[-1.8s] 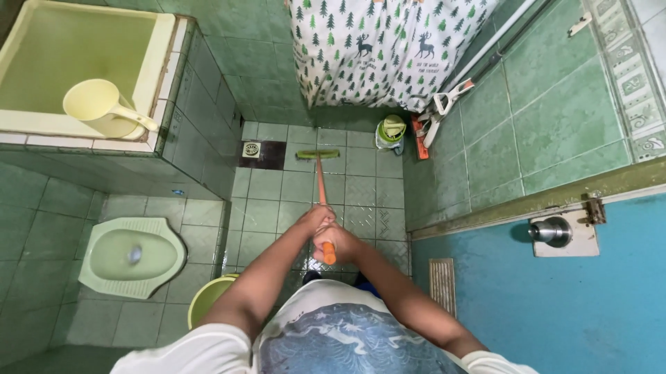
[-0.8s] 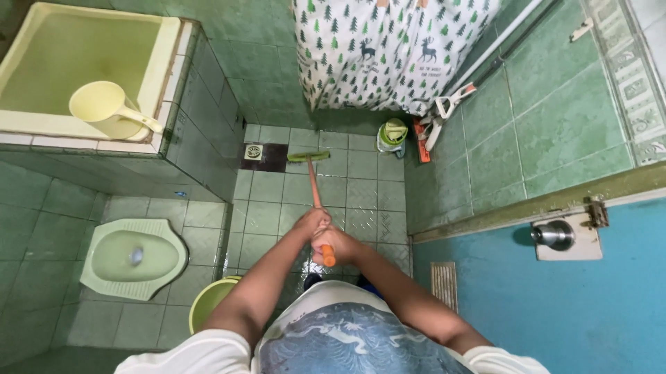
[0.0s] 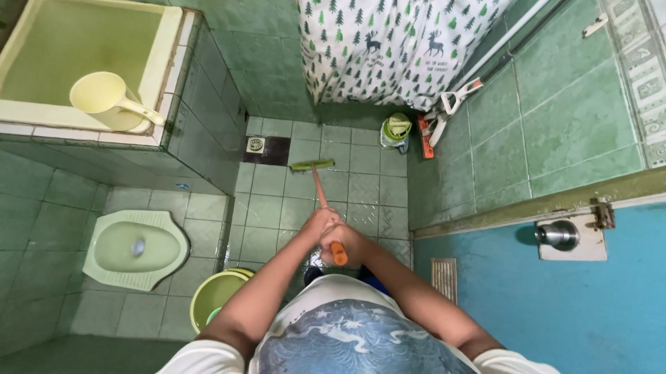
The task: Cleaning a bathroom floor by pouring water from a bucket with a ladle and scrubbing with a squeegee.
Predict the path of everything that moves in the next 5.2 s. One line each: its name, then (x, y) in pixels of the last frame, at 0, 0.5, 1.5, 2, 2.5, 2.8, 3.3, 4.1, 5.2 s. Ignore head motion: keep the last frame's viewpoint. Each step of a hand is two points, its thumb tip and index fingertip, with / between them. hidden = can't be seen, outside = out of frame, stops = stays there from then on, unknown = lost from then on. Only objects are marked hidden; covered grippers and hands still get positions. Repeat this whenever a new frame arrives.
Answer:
green floor squeegee with orange handle: (321, 193) (316, 188) (311, 185) (314, 179) (325, 179) (338, 178) (354, 181) (361, 173) (363, 176)
left hand: (340, 224)/(335, 230) (335, 218)/(330, 225) (329, 221)/(330, 225) (331, 209)/(325, 214) (343, 213)/(337, 218) (357, 212)/(351, 213) (376, 213)/(367, 216) (372, 198)/(367, 205) (377, 202)/(371, 209)
right hand: (319, 257)/(335, 255) (315, 248)/(332, 244) (310, 259)/(323, 252) (313, 237)/(327, 234) (327, 241)/(344, 237) (348, 236)/(365, 233) (370, 241)/(387, 235) (377, 228)/(390, 222) (384, 233)/(399, 227)

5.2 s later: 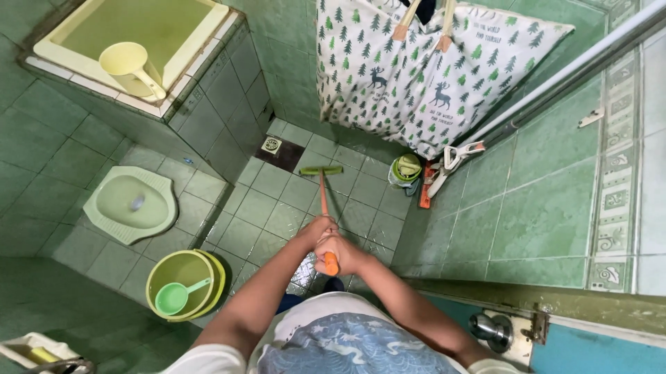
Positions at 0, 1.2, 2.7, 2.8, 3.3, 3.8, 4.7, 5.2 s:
green floor squeegee with orange handle: (324, 201) (322, 200) (328, 197) (328, 201) (318, 196) (301, 188) (285, 177) (280, 173)
left hand: (335, 231)/(328, 236) (340, 234)/(334, 235) (342, 228)/(339, 231) (345, 233)/(341, 235) (333, 231)/(330, 234) (312, 227)/(307, 227) (295, 210)/(293, 214) (286, 210)/(284, 212)
right hand: (316, 263)/(333, 261) (314, 259)/(332, 257) (320, 258)/(337, 256) (322, 260)/(338, 257) (311, 257)/(327, 255) (279, 249)/(295, 248) (249, 233)/(262, 232) (242, 231)/(255, 229)

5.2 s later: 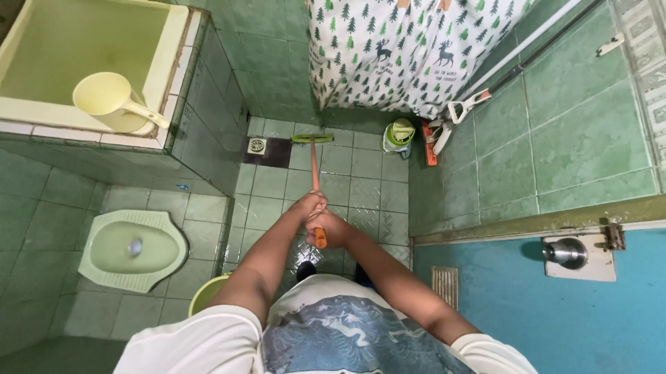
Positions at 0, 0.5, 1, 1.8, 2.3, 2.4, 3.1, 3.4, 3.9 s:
left hand: (326, 208)/(325, 210) (326, 204)/(324, 208) (328, 205)/(326, 208) (333, 215)/(329, 217) (333, 205)/(330, 203) (337, 217)/(334, 217) (329, 211)/(330, 212) stops
right hand: (305, 241)/(317, 235) (305, 236)/(317, 232) (305, 234)/(318, 229) (311, 250)/(323, 247) (314, 255)/(324, 250) (317, 251)/(326, 247) (307, 246)/(321, 241) (313, 248)/(329, 242) (310, 252)/(324, 246)

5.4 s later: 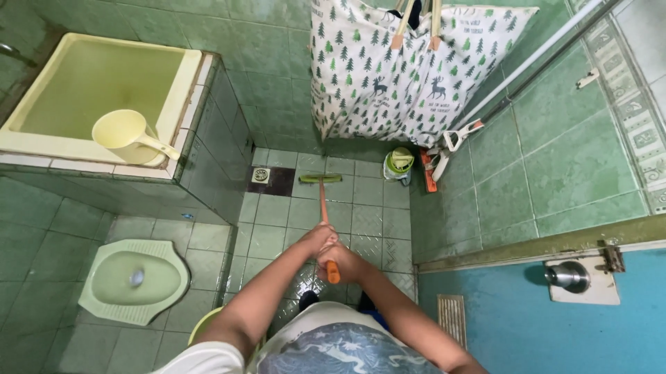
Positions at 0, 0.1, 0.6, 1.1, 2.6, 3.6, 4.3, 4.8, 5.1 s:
green floor squeegee with orange handle: (324, 209) (324, 212) (325, 209) (328, 207) (351, 192) (357, 195) stops
left hand: (337, 244)/(336, 246) (339, 243)/(337, 248) (341, 239)/(340, 239) (339, 238)/(342, 241) (354, 224)/(351, 228) (360, 228)/(360, 230) (380, 238)/(380, 239) (383, 223)/(376, 223) (369, 230)/(371, 229)
right hand: (316, 275)/(331, 271) (317, 279)/(333, 275) (318, 278)/(331, 273) (322, 273)/(336, 267) (361, 253)/(374, 247) (377, 261)/(388, 253) (387, 264)/(400, 256) (389, 259)/(403, 250) (385, 258)/(397, 250)

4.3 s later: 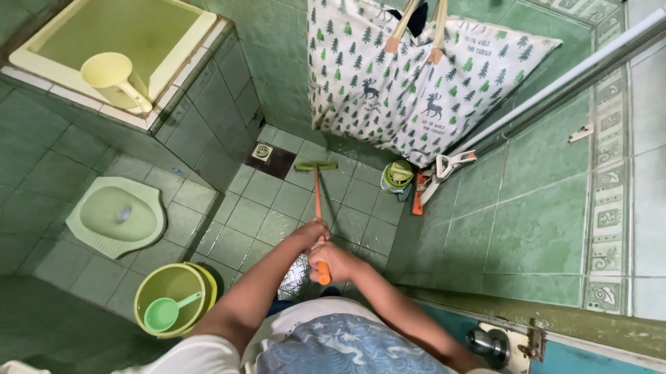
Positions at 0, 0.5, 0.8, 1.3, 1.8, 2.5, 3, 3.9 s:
green floor squeegee with orange handle: (317, 201) (319, 198) (318, 196) (321, 195) (318, 198) (314, 195) (308, 196) (301, 211)
left hand: (327, 246)/(328, 247) (333, 232)/(330, 230) (324, 235)/(327, 234) (328, 227)/(332, 229) (331, 232)/(331, 234) (316, 230)/(320, 232) (316, 238)/(320, 236) (322, 242)/(324, 239)

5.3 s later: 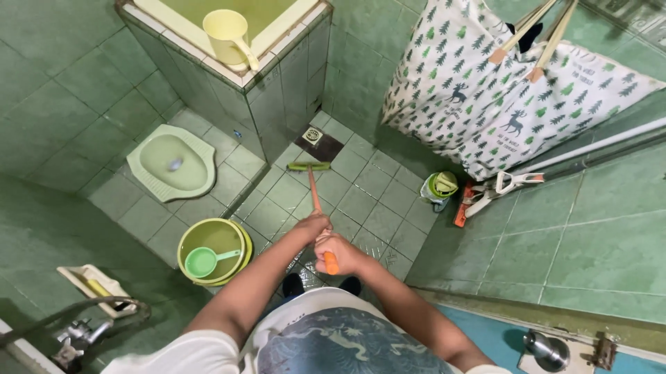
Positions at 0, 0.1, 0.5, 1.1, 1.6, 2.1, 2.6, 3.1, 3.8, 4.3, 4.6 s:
green floor squeegee with orange handle: (315, 197) (312, 200) (308, 198) (303, 203) (300, 200) (300, 198) (299, 195) (298, 193) (298, 204) (301, 201) (308, 193)
left hand: (331, 237)/(330, 235) (332, 238)/(332, 236) (321, 236)/(321, 234) (318, 236)/(315, 230) (313, 236)/(315, 237) (317, 231)/(310, 226) (312, 227)/(308, 221) (306, 237)/(307, 236) (313, 237)/(313, 234) (312, 239)/(314, 237) (326, 223)/(323, 219)
right hand: (314, 264)/(329, 261) (312, 266)/(328, 263) (300, 267)/(315, 265) (296, 267)/(311, 266) (293, 266)/(308, 264) (290, 266)/(303, 262) (288, 265)/(302, 261) (286, 263)/(299, 260) (293, 277)/(305, 271) (294, 273)/(306, 268) (308, 261)/(319, 255)

